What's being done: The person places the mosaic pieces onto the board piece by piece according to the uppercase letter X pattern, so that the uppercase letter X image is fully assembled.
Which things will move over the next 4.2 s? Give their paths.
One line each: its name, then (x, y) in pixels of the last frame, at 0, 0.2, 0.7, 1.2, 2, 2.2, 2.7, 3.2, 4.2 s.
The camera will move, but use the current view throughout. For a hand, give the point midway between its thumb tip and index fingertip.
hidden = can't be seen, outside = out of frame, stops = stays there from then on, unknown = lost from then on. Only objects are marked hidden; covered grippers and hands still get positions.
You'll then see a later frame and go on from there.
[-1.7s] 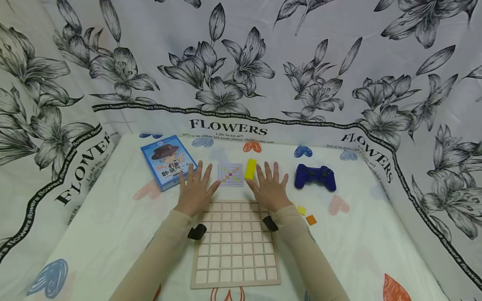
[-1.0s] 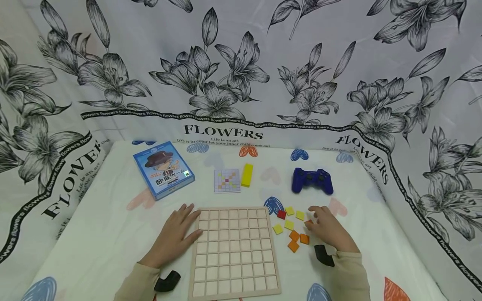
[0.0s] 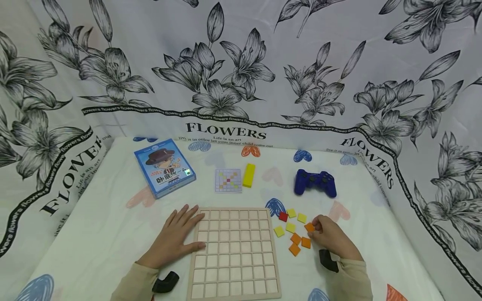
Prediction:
orange square mosaic tile: (310, 227) (311, 225) (257, 207) (216, 222) stops
right hand: (307, 233) (309, 229) (256, 213) (213, 225) (209, 228) (209, 228) (209, 228) (237, 218) (300, 224)

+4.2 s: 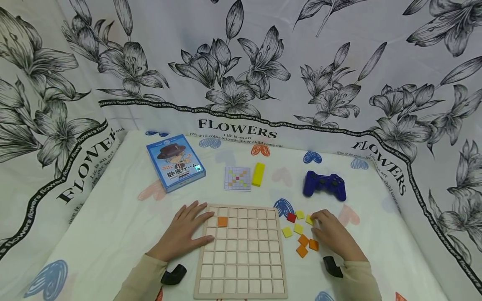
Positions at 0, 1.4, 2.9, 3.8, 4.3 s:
yellow square mosaic tile: (310, 220) (268, 219) (261, 223) stops
left hand: (207, 227) (207, 227) (207, 227) (202, 240) (202, 239)
right hand: (308, 226) (266, 225) (258, 228) (305, 238) (305, 246)

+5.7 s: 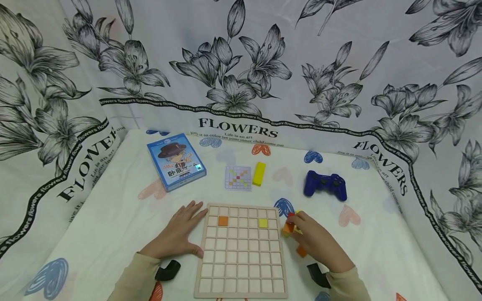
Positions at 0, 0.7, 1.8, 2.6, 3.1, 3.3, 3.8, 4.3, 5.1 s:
orange square mosaic tile: (288, 227) (236, 231) stops
yellow square mosaic tile: (300, 214) (300, 214) (300, 214) (300, 214) (300, 213) (300, 214) (300, 215) (301, 213) (257, 231)
right hand: (282, 233) (231, 237) (227, 236) (235, 229) (293, 217) (298, 217) (296, 217) (298, 217) (256, 237)

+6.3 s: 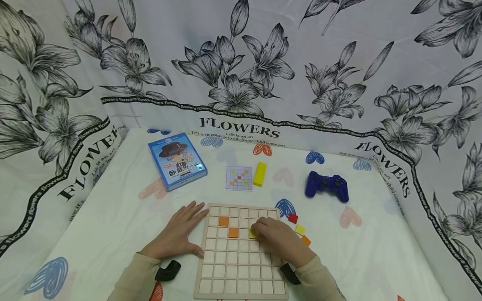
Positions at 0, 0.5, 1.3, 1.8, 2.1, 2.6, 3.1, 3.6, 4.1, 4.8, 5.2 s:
red square mosaic tile: (293, 218) (293, 218) (293, 218) (292, 217) (285, 217) (247, 240) (245, 244) stops
left hand: (201, 234) (201, 234) (203, 234) (206, 233) (205, 231) (206, 231) (206, 231) (206, 231) (206, 227) stops
right hand: (249, 237) (249, 237) (289, 221) (287, 220) (281, 221) (244, 245) (241, 248) (239, 250) (239, 249) (289, 237) (298, 242)

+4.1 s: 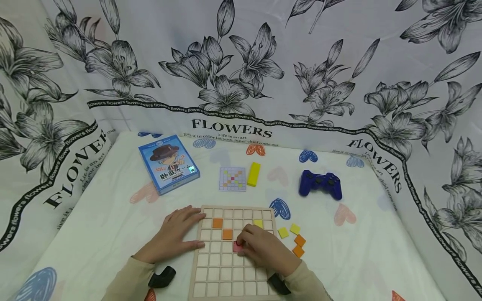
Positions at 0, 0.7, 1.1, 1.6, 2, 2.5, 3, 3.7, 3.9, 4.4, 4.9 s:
orange square mosaic tile: (300, 240) (299, 239) (298, 239) (299, 239) (301, 237) (281, 237) (232, 258) (224, 261) stops
right hand: (232, 251) (282, 237) (292, 242) (293, 241) (296, 242) (276, 244) (228, 261) (218, 265) (218, 265) (237, 248) (291, 232)

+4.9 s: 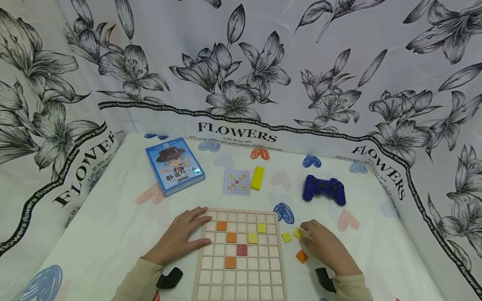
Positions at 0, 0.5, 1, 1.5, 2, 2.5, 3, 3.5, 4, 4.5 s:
yellow square mosaic tile: (298, 233) (298, 234) (292, 234) (259, 259) (254, 262) stops
right hand: (296, 236) (296, 238) (290, 238) (257, 263) (250, 268) (248, 268) (243, 270) (270, 247) (280, 240) (280, 238)

